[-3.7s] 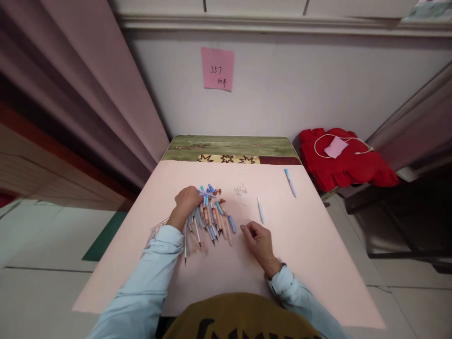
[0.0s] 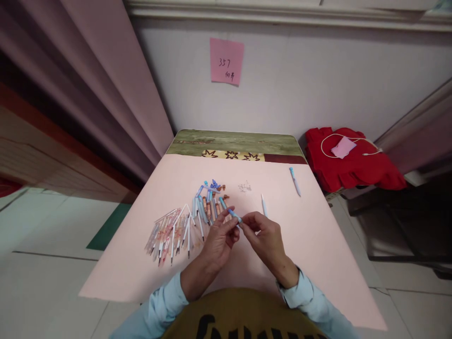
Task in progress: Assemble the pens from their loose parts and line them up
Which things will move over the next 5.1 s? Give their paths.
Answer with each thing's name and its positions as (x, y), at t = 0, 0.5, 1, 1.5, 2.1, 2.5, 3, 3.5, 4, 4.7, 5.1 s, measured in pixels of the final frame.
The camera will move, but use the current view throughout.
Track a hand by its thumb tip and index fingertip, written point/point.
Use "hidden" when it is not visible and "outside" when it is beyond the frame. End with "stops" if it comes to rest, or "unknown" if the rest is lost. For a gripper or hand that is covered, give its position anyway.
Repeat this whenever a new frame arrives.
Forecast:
left hand: (239, 218)/(234, 207) (235, 218)/(236, 215) (232, 220)/(231, 216) (235, 219)/(231, 215) (234, 219)/(232, 211) (232, 218)/(232, 210) (234, 218)/(231, 215) (243, 220)/(237, 215) (234, 218)/(232, 215) (235, 218)/(233, 215) (237, 220)/(234, 218)
right hand: (243, 224)/(242, 224) (252, 215)/(254, 217) (257, 185)/(255, 187) (250, 187)/(252, 189) (252, 189)/(251, 190) (254, 190)/(251, 191) (244, 204)/(243, 207) (247, 213)/(247, 211) (250, 212)/(249, 213) (247, 220)/(248, 219) (243, 222)/(245, 220)

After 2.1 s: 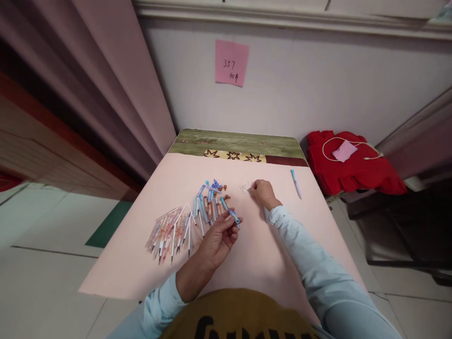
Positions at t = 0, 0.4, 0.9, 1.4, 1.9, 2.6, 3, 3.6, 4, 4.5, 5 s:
pale blue pen lower barrel with refill: (265, 214) (265, 214) (265, 214) (265, 214) (265, 214) (265, 214) (265, 214) (265, 205) (251, 218) (250, 225) (252, 226)
left hand: (235, 219)/(234, 211) (234, 218)/(233, 210) (235, 218)/(232, 215) (244, 220)/(238, 215) (235, 218)/(233, 215) (236, 218)/(234, 215) (239, 221)/(236, 218) (232, 215)/(232, 213) (230, 211)/(230, 210) stops
right hand: (253, 190)/(252, 191) (255, 190)/(252, 192) (245, 205)/(244, 207) (248, 214)/(248, 212) (252, 212)/(250, 213) (248, 220)/(250, 219) (244, 222)/(246, 220) (265, 212)/(270, 216) (257, 226)/(257, 227) (256, 230)/(253, 230) (256, 231)/(253, 231)

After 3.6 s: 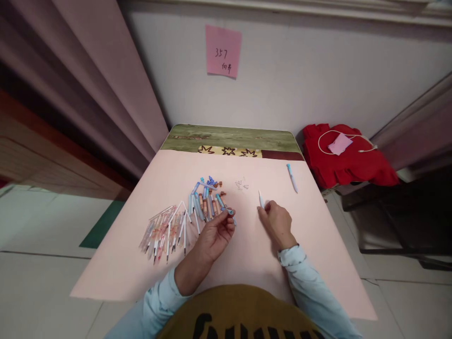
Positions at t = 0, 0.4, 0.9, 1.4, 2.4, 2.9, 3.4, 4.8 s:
blue pen upper barrel: (228, 211) (226, 208) (225, 208) (225, 208) (220, 207) (214, 207) (213, 204) (218, 204)
pale blue pen lower barrel with refill: (261, 202) (247, 215) (244, 222) (247, 223) (256, 212) stops
left hand: (228, 213)/(228, 211) (225, 209)/(226, 208) (224, 207)/(224, 207) (225, 208)/(225, 207) (218, 209)/(219, 206) (213, 209)/(213, 207) (212, 206)/(213, 205) (217, 207)/(218, 205)
right hand: (261, 208)/(267, 212) (253, 223)/(253, 224) (251, 227)/(249, 227) (252, 229)/(249, 228) (259, 214)/(258, 210) (249, 182)/(247, 184) (244, 182)/(243, 183) (260, 216)/(260, 213)

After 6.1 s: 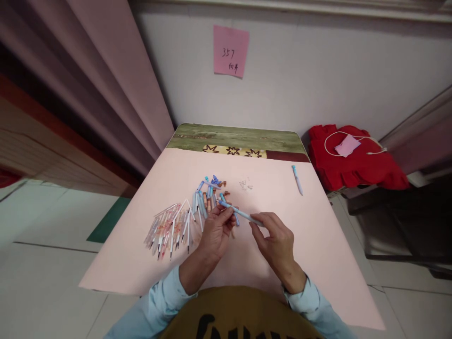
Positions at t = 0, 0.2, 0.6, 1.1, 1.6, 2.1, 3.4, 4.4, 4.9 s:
blue pen upper barrel: (227, 205) (228, 205) (229, 203) (229, 203) (226, 201) (226, 202) (239, 217) (241, 240) (243, 240)
pale blue pen lower barrel with refill: (247, 218) (248, 216) (249, 215) (245, 215) (248, 219) (248, 220) (248, 236) (255, 259) (255, 261)
left hand: (235, 209)/(230, 207) (235, 208)/(230, 207) (236, 206)/(231, 205) (236, 207)/(233, 206) (232, 204)/(230, 202) (232, 205)/(230, 201) (246, 223)/(247, 226) (241, 232)/(242, 232) (248, 243)/(249, 240)
right hand: (256, 222)/(252, 217) (255, 221)/(252, 217) (255, 219)/(252, 215) (253, 219)/(251, 222) (250, 224)/(252, 221) (250, 224)/(254, 222) (250, 242)/(246, 244) (252, 261)/(252, 257) (254, 266)/(252, 260)

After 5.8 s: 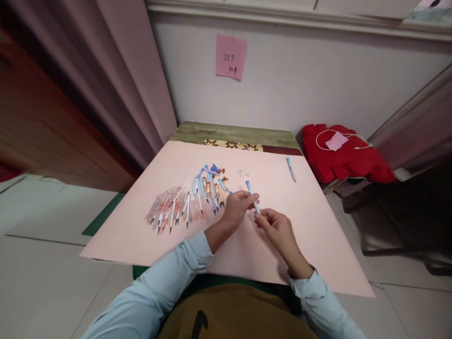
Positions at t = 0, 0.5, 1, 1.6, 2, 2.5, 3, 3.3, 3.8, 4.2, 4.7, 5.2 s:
blue pen upper barrel: (251, 190) (241, 177) (241, 182) (240, 189) (242, 192) (245, 186) (247, 182) (250, 184) (238, 184) (227, 182) (233, 177) (251, 185)
pale blue pen lower barrel with refill: (257, 208) (246, 198) (246, 200) (244, 204) (245, 205) (248, 201) (249, 201) (250, 203) (238, 210) (227, 210) (228, 204) (246, 209)
purple-blue pen top cap: hidden hidden hidden hidden hidden hidden hidden hidden hidden (212, 167) (240, 169) (264, 177)
left hand: (259, 195)/(256, 202) (244, 181)/(245, 182) (245, 182)/(243, 182) (241, 179)/(242, 183) (241, 181)/(244, 186) (234, 177)/(245, 183) (250, 189)/(251, 189) (253, 190)/(253, 191) (237, 193)/(242, 195) (222, 192)/(229, 196) (229, 186)/(236, 191) (251, 191)/(253, 194)
right hand: (255, 215)/(255, 219) (259, 197)/(253, 203) (248, 207)/(248, 215) (244, 210)/(247, 215) (245, 212)/(246, 217) (247, 208)/(247, 212) (252, 205)/(249, 207) (250, 207)/(250, 211) (242, 178)/(240, 180) (212, 168)/(212, 166) (241, 164)/(243, 167) (264, 175)/(263, 173)

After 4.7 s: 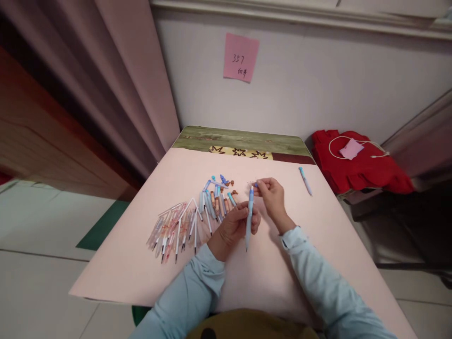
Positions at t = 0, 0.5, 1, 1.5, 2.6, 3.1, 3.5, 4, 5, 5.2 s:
blue pen upper barrel: (251, 198) (271, 205) (276, 206) (276, 207) (276, 209) (276, 209) (269, 203) (249, 190) (238, 199) (240, 196)
pale blue pen lower barrel with refill: (248, 232) (268, 235) (271, 238) (270, 238) (270, 237) (273, 238) (270, 230) (257, 207) (246, 212) (248, 212)
purple-blue pen top cap: (255, 185) (283, 193) (277, 194) (280, 195) (278, 197) (277, 197) (270, 190) (244, 180) (232, 189) (235, 186)
left hand: (249, 211)/(255, 214) (273, 214)/(273, 216) (276, 218)/(277, 220) (276, 218)/(277, 221) (278, 221)/(275, 221) (277, 220)/(276, 221) (271, 212)/(270, 211) (255, 198)/(253, 197) (235, 187)/(236, 190) (235, 186)/(236, 188)
right hand: (257, 179)/(258, 182) (284, 192)/(280, 188) (283, 194)/(277, 191) (284, 195)/(278, 190) (282, 196)/(279, 191) (281, 196)/(276, 193) (286, 193)/(276, 191) (257, 212)/(256, 210) (248, 218)/(246, 218) (250, 216)/(247, 216)

